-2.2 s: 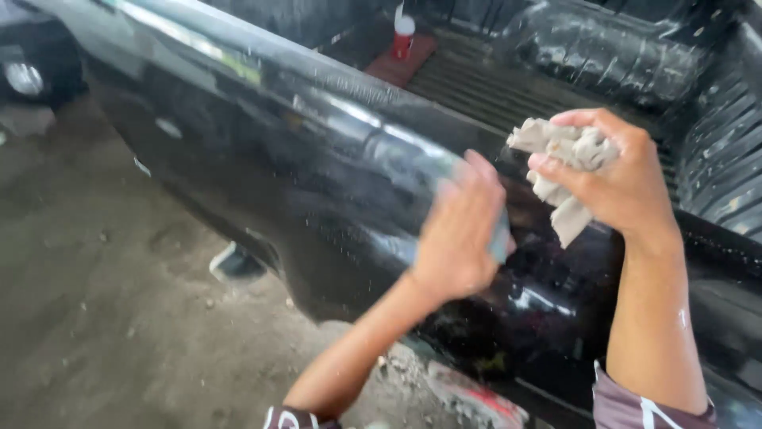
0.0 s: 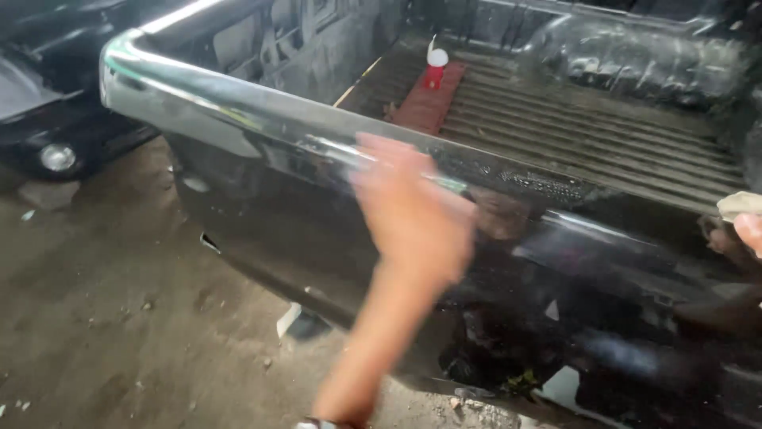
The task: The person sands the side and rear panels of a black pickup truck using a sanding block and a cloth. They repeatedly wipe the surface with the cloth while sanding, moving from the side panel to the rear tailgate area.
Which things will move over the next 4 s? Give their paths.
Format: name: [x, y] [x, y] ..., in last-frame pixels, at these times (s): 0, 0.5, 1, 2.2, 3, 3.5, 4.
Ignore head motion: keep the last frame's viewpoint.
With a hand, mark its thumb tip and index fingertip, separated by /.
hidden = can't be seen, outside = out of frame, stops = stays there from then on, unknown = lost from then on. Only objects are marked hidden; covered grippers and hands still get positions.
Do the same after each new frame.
crumpled beige cloth: hidden hidden [616, 234] [492, 189] [741, 225] hidden hidden
gray-blue sanding pad: [391, 173] [354, 164] [271, 146] [416, 227] [364, 197] [356, 170] [261, 119]
left hand: [463, 199]/[422, 158] [418, 191]/[376, 151] [314, 152]/[267, 124] [434, 247]/[419, 188] [432, 195]/[398, 166] [422, 177]/[377, 148] [333, 145]/[305, 110]

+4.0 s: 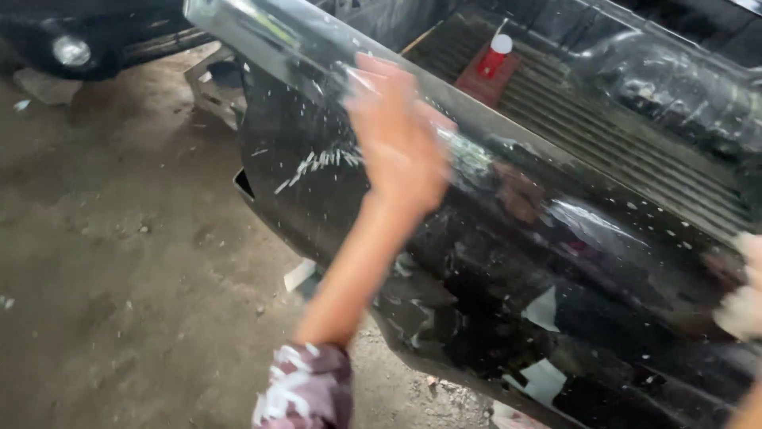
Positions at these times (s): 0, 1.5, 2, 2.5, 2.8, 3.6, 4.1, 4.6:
crumpled beige cloth: hidden [637, 211] [636, 251] [459, 333] [434, 326] [478, 335] [530, 155] [593, 166]
gray-blue sanding pad: [374, 91] [347, 85] [439, 187] [454, 268] [437, 275] [500, 291] [644, 276] [584, 245]
left hand: [443, 132]/[423, 89] [405, 109]/[365, 59] [473, 211]/[449, 162] [456, 273]/[472, 282] [453, 284]/[450, 278] [484, 386]/[489, 323] [552, 171]/[556, 136] [613, 194]/[606, 153]

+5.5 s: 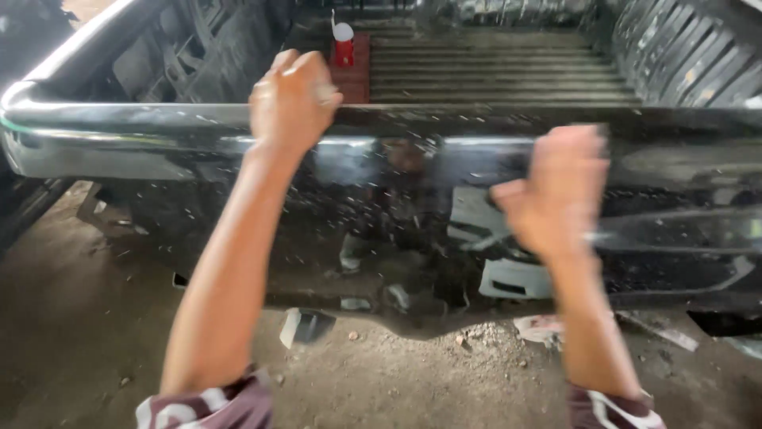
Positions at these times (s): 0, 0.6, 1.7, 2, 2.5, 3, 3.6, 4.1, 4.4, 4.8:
crumpled beige cloth: [321, 92] [190, 60] [189, 56] [189, 63] [181, 66] [174, 71] [171, 76] [172, 75] [210, 69] [186, 83]
gray-blue sanding pad: [574, 151] [549, 93] [491, 124] [490, 118] [422, 110] [320, 93] [272, 96] [390, 89] [401, 117] [445, 116]
left hand: [337, 95]/[317, 78] [210, 57]/[187, 55] [206, 57]/[187, 51] [203, 56]/[185, 50] [196, 61]/[180, 55] [193, 66]/[176, 60] [186, 70]/[169, 56] [191, 68]/[174, 55] [221, 72]/[208, 63] [199, 88]/[189, 80]
right hand: [511, 177]/[573, 133] [501, 116]/[553, 81] [440, 144]/[500, 113] [428, 130]/[487, 106] [373, 123]/[432, 90] [283, 123]/[319, 89] [263, 128]/[271, 89] [361, 112]/[377, 82] [370, 137]/[399, 101] [414, 137]/[433, 107]

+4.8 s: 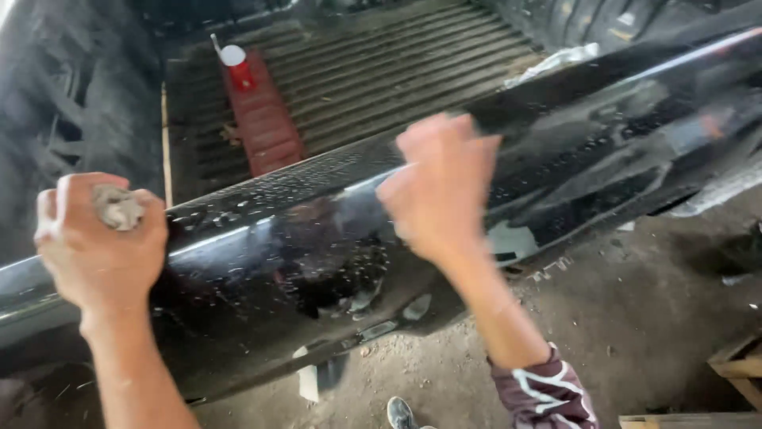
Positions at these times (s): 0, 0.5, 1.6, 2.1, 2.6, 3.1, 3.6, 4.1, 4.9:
crumpled beige cloth: [117, 207] [135, 193] [256, 166] [267, 150] [258, 149] [276, 162] [283, 161] [285, 171] [257, 177]
gray-blue sanding pad: [438, 141] [513, 98] [571, 99] [575, 106] [585, 100] [577, 112] [577, 104] [578, 102] [532, 138]
left hand: [135, 206]/[119, 202] [152, 197]/[125, 185] [267, 166]/[255, 161] [271, 171]/[264, 154] [264, 169]/[248, 154] [280, 169]/[271, 154] [290, 163]/[276, 152] [293, 165]/[275, 155] [271, 180]/[269, 160]
right hand: [412, 171]/[422, 136] [487, 111]/[501, 83] [534, 136]/[578, 86] [544, 134]/[580, 90] [553, 133]/[589, 87] [543, 137]/[580, 91] [545, 132]/[577, 86] [546, 134]/[578, 86] [459, 170]/[504, 135]

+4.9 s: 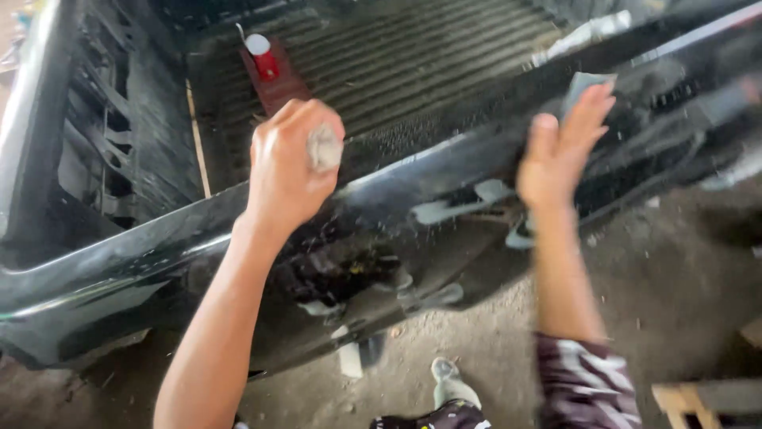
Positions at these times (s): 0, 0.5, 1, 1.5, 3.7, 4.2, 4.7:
crumpled beige cloth: [323, 148] [321, 129] [197, 153] [49, 231] hidden hidden [40, 242]
gray-blue sanding pad: [588, 99] [407, 162] [308, 210] [207, 234] hidden hidden [114, 307]
left hand: [335, 151]/[336, 129] [354, 136]/[323, 128] [230, 155]/[198, 151] [87, 227]/[56, 224] unknown
right hand: [510, 138]/[557, 99] [360, 203]/[412, 157] [284, 233]/[303, 181] [189, 281]/[213, 229] unknown

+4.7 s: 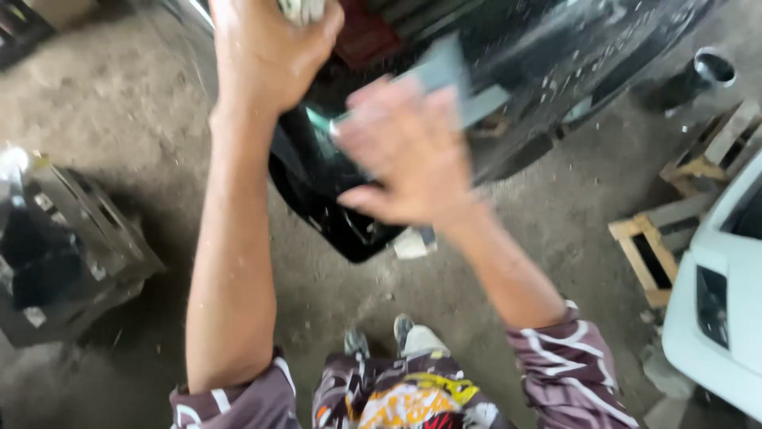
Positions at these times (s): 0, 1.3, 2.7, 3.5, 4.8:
crumpled beige cloth: [302, 8] outside [317, 24] outside [341, 15]
gray-blue sanding pad: [426, 86] [483, 46] [475, 1] [395, 112] [423, 122]
left hand: [338, 3]/outside outside [342, 13]/outside [344, 4]/outside [361, 14]/outside
right hand: [344, 195]/[359, 105] [403, 129]/[473, 33] [443, 28]/outside [319, 159]/[408, 74] [348, 150]/[435, 111]

